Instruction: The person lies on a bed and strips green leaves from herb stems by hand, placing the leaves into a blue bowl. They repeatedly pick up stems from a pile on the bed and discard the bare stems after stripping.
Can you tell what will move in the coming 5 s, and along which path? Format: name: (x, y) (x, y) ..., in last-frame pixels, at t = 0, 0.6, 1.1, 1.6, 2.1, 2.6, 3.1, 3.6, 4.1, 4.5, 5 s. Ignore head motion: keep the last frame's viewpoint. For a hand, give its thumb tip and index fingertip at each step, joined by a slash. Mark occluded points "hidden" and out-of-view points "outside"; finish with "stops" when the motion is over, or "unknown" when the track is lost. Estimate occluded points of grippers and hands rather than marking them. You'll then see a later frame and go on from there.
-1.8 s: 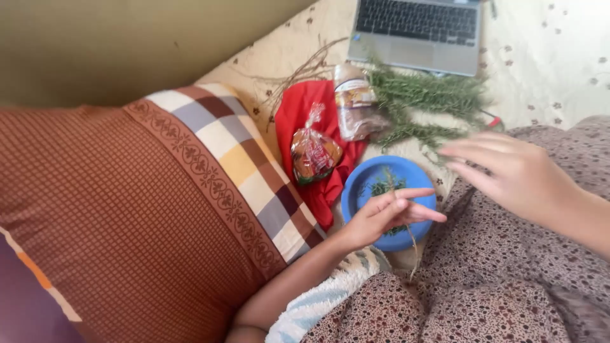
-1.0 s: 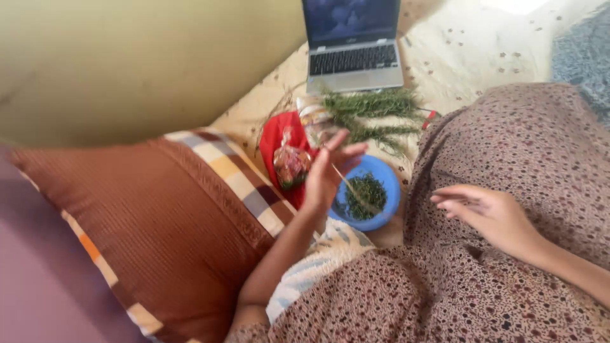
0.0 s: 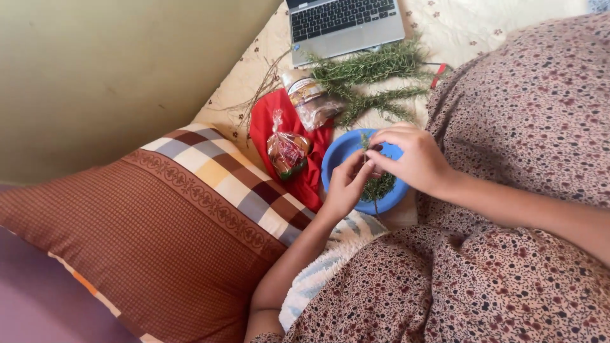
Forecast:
long thin rosemary stem: (370, 173) (381, 180) (374, 177) (371, 176) (377, 180) (376, 180) (374, 185) stops
left hand: (373, 161)/(377, 151) (377, 166)/(376, 164) (368, 162)/(366, 162) (367, 164)/(363, 161) (378, 171)/(371, 164) stops
right hand: (369, 151)/(370, 148) (379, 158)/(380, 154) (383, 152)/(378, 147) (358, 156)/(357, 152) (368, 144)/(364, 143) (376, 143)/(370, 138) (372, 155)/(370, 150) (376, 152)/(375, 145) (371, 153)/(368, 134) (375, 151)/(371, 146) (378, 139)/(372, 136)

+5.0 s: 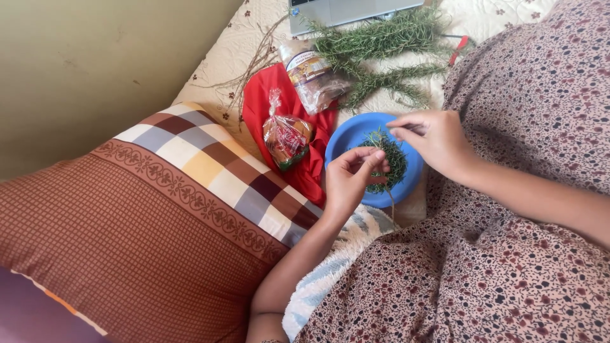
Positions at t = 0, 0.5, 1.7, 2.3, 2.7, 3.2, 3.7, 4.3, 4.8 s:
long thin rosemary stem: (385, 183) (364, 173) (365, 184) (365, 186) (358, 175) (355, 179) (359, 180) (358, 175) (363, 175)
left hand: (381, 153)/(380, 152) (360, 142)/(366, 140) (368, 146)/(372, 143) (371, 147)/(374, 147) (340, 137)/(351, 137) (381, 148)/(375, 144) (376, 150)/(376, 150) (383, 153)/(377, 142) (387, 157)/(385, 159)
right hand: (392, 128)/(387, 124) (384, 146)/(378, 144) (379, 149)/(378, 141) (378, 152)/(381, 152) (376, 167)/(371, 166) (390, 148)/(384, 132) (387, 152)/(382, 146) (386, 146)/(388, 136) (390, 139)/(393, 133)

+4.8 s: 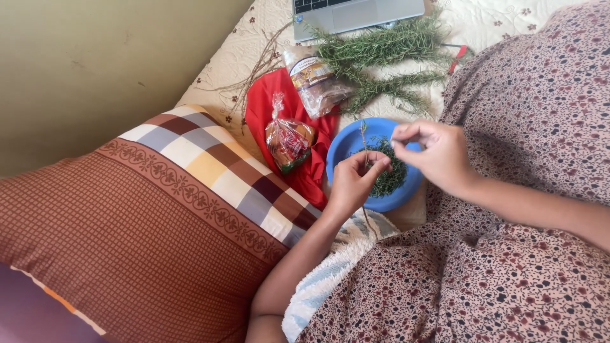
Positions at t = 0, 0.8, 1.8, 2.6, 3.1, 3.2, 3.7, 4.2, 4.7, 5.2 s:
small rosemary side shoot: (393, 145) (383, 154) stops
left hand: (388, 162)/(386, 164) (378, 160)/(379, 155) (369, 155)/(380, 151) (369, 155)/(375, 158) (375, 162)/(386, 157) (373, 161)/(385, 158) (389, 170)/(381, 162) (385, 158)/(380, 154) (380, 154)/(378, 152) (370, 147)/(370, 148)
right hand: (392, 144)/(395, 138) (390, 152)/(383, 148) (391, 151)/(383, 146) (392, 151)/(386, 146) (395, 145)/(387, 142) (393, 146)/(386, 144) (394, 152)/(387, 139) (391, 155)/(387, 135) (386, 156)/(384, 146) (391, 155)/(387, 148)

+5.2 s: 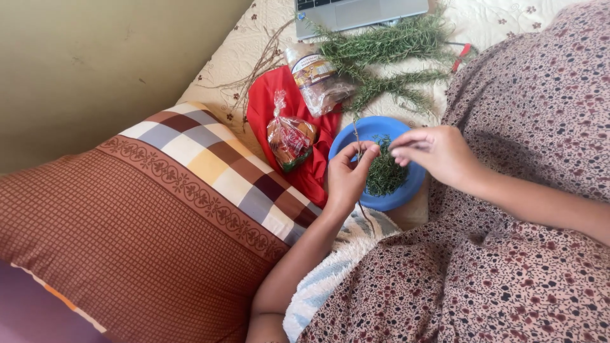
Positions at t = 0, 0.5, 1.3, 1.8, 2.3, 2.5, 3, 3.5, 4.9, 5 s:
small rosemary side shoot: (389, 152) (389, 154) (389, 152) (389, 150) (388, 154) (389, 150) (386, 147) (385, 151) (358, 140) (350, 137)
left hand: (374, 146)/(374, 147) (379, 148)/(378, 146) (386, 163)/(379, 140) (385, 163)/(376, 135) (387, 164)/(381, 140) (383, 161)/(378, 141) (372, 155)/(371, 142) (382, 156)/(380, 155) (355, 139)/(359, 138) (348, 136)/(352, 134)
right hand: (395, 154)/(391, 147) (396, 148)/(389, 142) (393, 154)/(387, 139) (395, 145)/(388, 141) (392, 152)/(388, 143) (394, 147)/(391, 137) (391, 146)/(387, 138) (391, 153)/(387, 145) (387, 193)/(380, 187) (401, 191)/(394, 186)

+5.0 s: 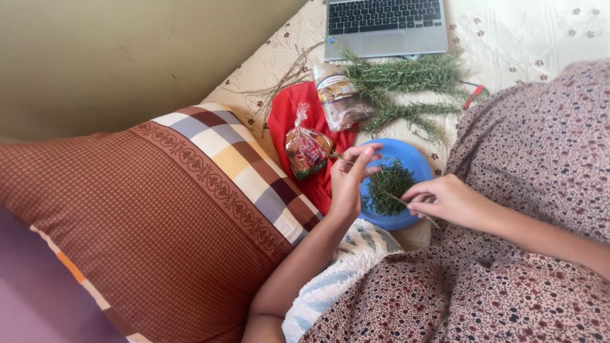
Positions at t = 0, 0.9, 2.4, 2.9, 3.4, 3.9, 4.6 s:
long thin rosemary stem: (383, 190) (478, 178) (486, 149) (452, 152) (455, 172) (452, 175) (454, 169)
left hand: (370, 148)/(374, 148) (266, 77)/(268, 74) (361, 135)/(373, 132) (386, 159)/(387, 150) (404, 173)/(406, 167) (405, 171)/(405, 171) (405, 176)/(408, 162)
right hand: (413, 208)/(405, 203) (515, 196)/(502, 181) (532, 168)/(520, 154) (500, 169)/(490, 155) (429, 174)/(418, 169) (434, 178)/(425, 177) (432, 176)/(427, 163)

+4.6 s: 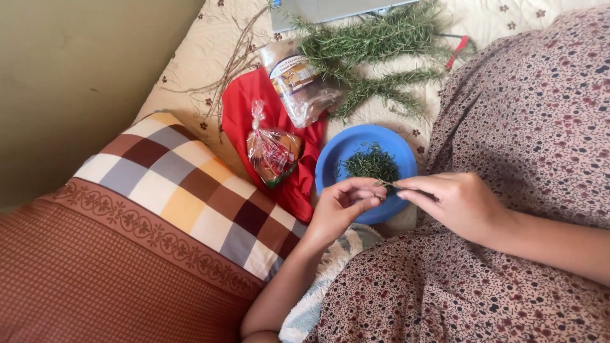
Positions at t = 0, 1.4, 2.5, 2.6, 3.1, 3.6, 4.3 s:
long thin rosemary stem: (429, 191) (444, 193) (428, 192) (426, 193) (264, 30) (228, 43) (222, 56)
left hand: (377, 203)/(379, 183) (377, 194)/(373, 188) (382, 201)/(381, 199) (378, 197)/(376, 197) (368, 190)/(369, 184) (368, 189)/(370, 185) (363, 181)/(368, 184)
right hand: (406, 199)/(400, 184) (407, 191)/(399, 191) (406, 197)/(396, 180) (404, 199)/(397, 182) (276, 36)/(264, 33) (225, 34)/(227, 28) (442, 51)/(436, 50)

